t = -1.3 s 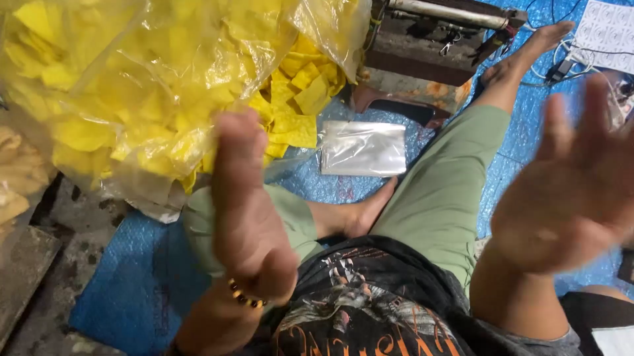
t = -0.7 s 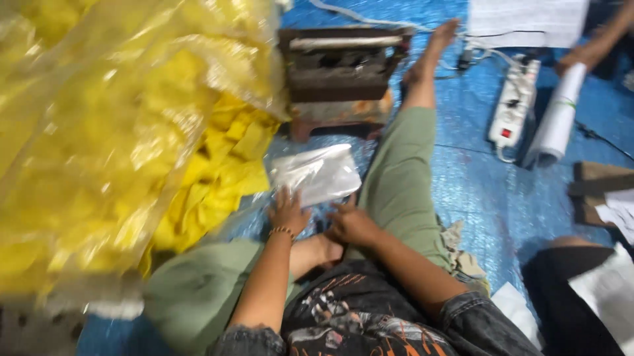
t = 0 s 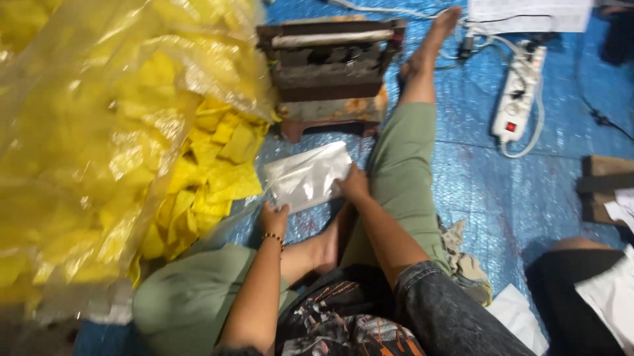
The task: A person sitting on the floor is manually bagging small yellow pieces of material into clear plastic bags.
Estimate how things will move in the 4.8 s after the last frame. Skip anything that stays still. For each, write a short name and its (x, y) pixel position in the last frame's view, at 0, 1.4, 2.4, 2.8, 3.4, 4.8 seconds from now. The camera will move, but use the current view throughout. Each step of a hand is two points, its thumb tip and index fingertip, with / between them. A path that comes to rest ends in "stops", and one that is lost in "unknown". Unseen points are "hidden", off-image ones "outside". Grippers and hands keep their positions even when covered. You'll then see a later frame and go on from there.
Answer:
stack of clear plastic bags: (308, 177) (334, 194) (295, 200) (301, 196) (309, 198) (282, 207)
left hand: (288, 204)/(269, 201) (291, 201)/(305, 201) (264, 202)/(247, 202) (274, 196)/(267, 202) (291, 194)/(286, 202) (225, 221)/(219, 212)
right hand: (336, 180)/(352, 163) (374, 188)/(380, 173) (356, 159)/(351, 168) (345, 161)/(343, 171) (349, 160)/(346, 163) (362, 163)/(369, 155)

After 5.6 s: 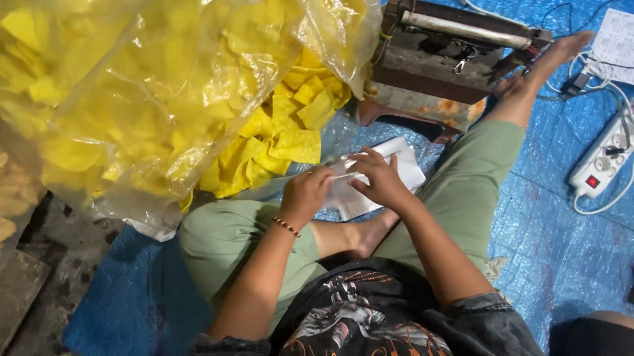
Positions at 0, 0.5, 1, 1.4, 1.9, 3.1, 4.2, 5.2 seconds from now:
small clear plastic bag: (342, 178) (346, 188) (303, 199) (310, 188) (281, 205) (306, 209) (299, 183) (329, 212)
yellow square cracker: hidden hidden hidden hidden hidden (340, 200) (387, 168) (329, 214)
left hand: (332, 179)/(333, 175) (317, 170)/(318, 166) (293, 192)/(295, 191) (324, 213)/(311, 175) (263, 192)/(255, 176) (289, 195)/(302, 173) (293, 183)/(294, 175) (353, 228)/(328, 176)
right hand: (354, 185)/(348, 174) (371, 188)/(368, 180) (357, 184)/(359, 149) (358, 150)/(359, 150) (348, 112)/(349, 104) (372, 182)/(365, 180) (423, 188)/(430, 168) (353, 204)/(349, 206)

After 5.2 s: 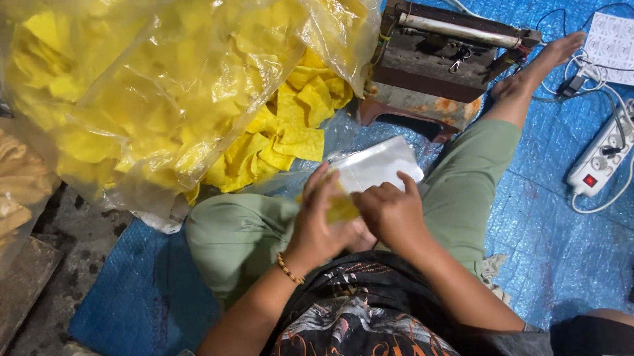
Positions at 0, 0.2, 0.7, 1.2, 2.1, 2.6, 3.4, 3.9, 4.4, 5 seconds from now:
small clear plastic bag: (339, 205) (328, 190) (304, 210) (313, 200) (343, 240) (352, 241) (345, 218) (350, 198) (354, 207) (348, 192)
yellow square cracker: (339, 207) (328, 190) (307, 222) (313, 211) (340, 247) (349, 250) (336, 230) (341, 221) (350, 222) (345, 206)
yellow square cracker: hidden hidden hidden hidden (408, 209) (413, 189) (385, 188) (363, 189) (356, 212) (350, 197)
left hand: (362, 220)/(338, 168) (330, 220)/(337, 188) (292, 224)/(293, 200) (297, 211)/(302, 189) (334, 231)/(343, 211) (335, 240)/(342, 220) (334, 198)/(343, 184) (346, 187)/(349, 173) (348, 200)/(349, 181) (340, 182)/(340, 152)
right hand: (362, 197)/(358, 199) (354, 192)/(348, 193) (317, 109)/(294, 84) (339, 123)/(336, 117) (428, 180)/(415, 151) (447, 163)/(437, 135) (406, 161)/(393, 133) (368, 172)/(368, 151) (366, 178)/(368, 169) (382, 166)/(376, 165)

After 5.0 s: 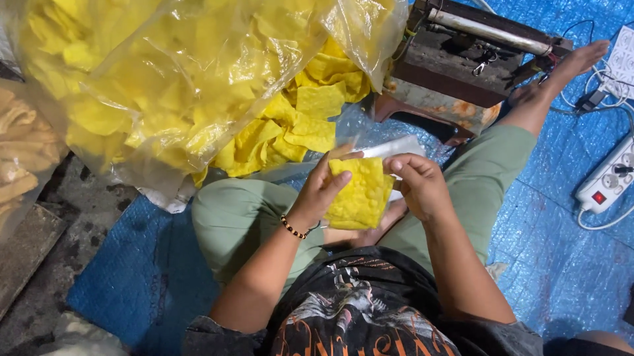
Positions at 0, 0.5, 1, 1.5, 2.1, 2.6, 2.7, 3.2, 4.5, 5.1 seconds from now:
small clear plastic bag: (359, 186) (373, 184) (371, 187) (389, 185) (405, 167) (423, 173) (425, 170) (431, 155) (445, 109) (451, 114)
yellow square cracker: (355, 200) (365, 201) (359, 210) (376, 207) (397, 179) (415, 182) (418, 179) (424, 162) (439, 119) (443, 124)
yellow square cracker: (361, 191) (371, 196) (364, 206) (380, 203) (402, 175) (422, 179) (423, 176) (430, 159) (446, 115) (449, 120)
metal heat sealer: (468, 51) (468, 51) (471, 57) (453, 75) (473, 70) stops
small floral-topped stool: (436, 107) (436, 107) (437, 111) (417, 126) (423, 132) stops
left hand: (353, 174)/(354, 145) (359, 171)/(372, 160) (355, 184)/(360, 167) (374, 181)/(379, 166) (400, 141)/(405, 129) (403, 140)/(405, 128) (406, 140)/(410, 135) (389, 134)/(398, 129) (426, 58)/(426, 62) (427, 72)/(422, 74)
right hand: (394, 162)/(388, 162) (425, 132)/(417, 130) (444, 114)/(437, 124) (418, 129)/(416, 139) (463, 154)/(442, 142) (469, 168)/(469, 158) (473, 168)/(472, 164) (477, 167)/(482, 162) (507, 87)/(505, 90) (512, 95)/(519, 89)

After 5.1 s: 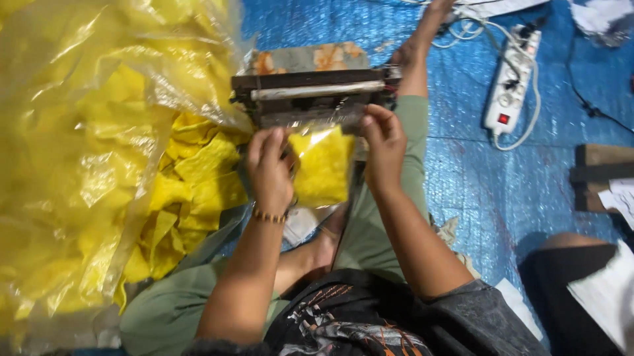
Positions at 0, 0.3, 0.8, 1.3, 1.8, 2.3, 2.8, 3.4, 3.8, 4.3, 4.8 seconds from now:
small clear plastic bag: (322, 158) (322, 218) (341, 199) (366, 203) (307, 271) (397, 10) (397, 10) (397, 10) (397, 10) (397, 10) hidden
yellow square cracker: (320, 170) (321, 220) (340, 207) (364, 205) (311, 260) hidden hidden hidden hidden hidden hidden
yellow square cracker: (324, 164) (323, 215) (342, 200) (369, 201) (315, 256) hidden hidden hidden hidden hidden hidden
small clear plastic bag: hidden hidden hidden hidden hidden hidden (301, 222) (284, 287) (257, 278) (222, 316) (235, 297)
yellow square cracker: hidden hidden hidden hidden hidden (222, 204) (222, 204) (222, 204) (222, 204) (233, 202) (264, 207)
left hand: (278, 133)/(277, 134) (302, 188)/(305, 187) (296, 184)/(285, 154) (366, 239)/(332, 174) (303, 271)/(290, 241) (309, 227)/(295, 207) (285, 233)/(287, 222) (266, 288)/(258, 260) (231, 302)/(231, 294) (208, 334)/(203, 331) (229, 280)/(226, 267)
right hand: (365, 118)/(370, 107) (329, 191)/(327, 187) (354, 232)/(353, 201) (376, 224)/(371, 206) (342, 276)/(340, 268) (333, 212)/(329, 174) (318, 264)/(310, 244) (302, 275)/(304, 274) (290, 226)/(293, 227) (247, 200)/(252, 178) (299, 197)/(298, 185)

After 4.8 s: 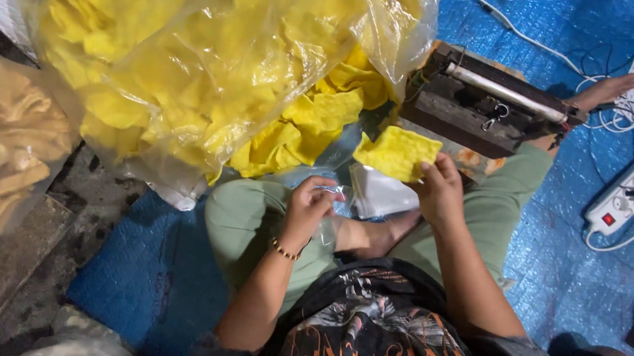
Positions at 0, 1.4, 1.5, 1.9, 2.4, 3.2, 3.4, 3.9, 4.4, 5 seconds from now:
small clear plastic bag: (329, 213) (378, 224) (358, 233) (332, 243) (328, 189) (363, 210) (379, 227) (389, 247) (392, 240) (401, 212)
yellow square cracker: (398, 153) (378, 221) (358, 240) (331, 248) (327, 197) (365, 218) (382, 234) (392, 256) (389, 256) (403, 233)
yellow square cracker: hidden hidden hidden hidden (353, 99) (421, 106) (433, 140) (439, 189) (398, 233) (398, 216)
left hand: (334, 196)/(334, 185) (380, 227)/(394, 188) (369, 242)/(356, 170) (319, 260)/(325, 237) (321, 202)/(319, 187) (356, 227)/(352, 201) (373, 241)/(368, 210) (383, 259)/(379, 232) (376, 233)/(378, 229) (380, 189)/(385, 168)
right hand: (423, 164)/(426, 154) (391, 234)/(393, 233) (380, 234)/(388, 238) (340, 113)/(332, 91) (350, 119)/(336, 105) (447, 109)/(486, 85) (469, 139)/(493, 124) (471, 191)/(487, 174) (411, 229)/(408, 213) (456, 178)/(455, 152)

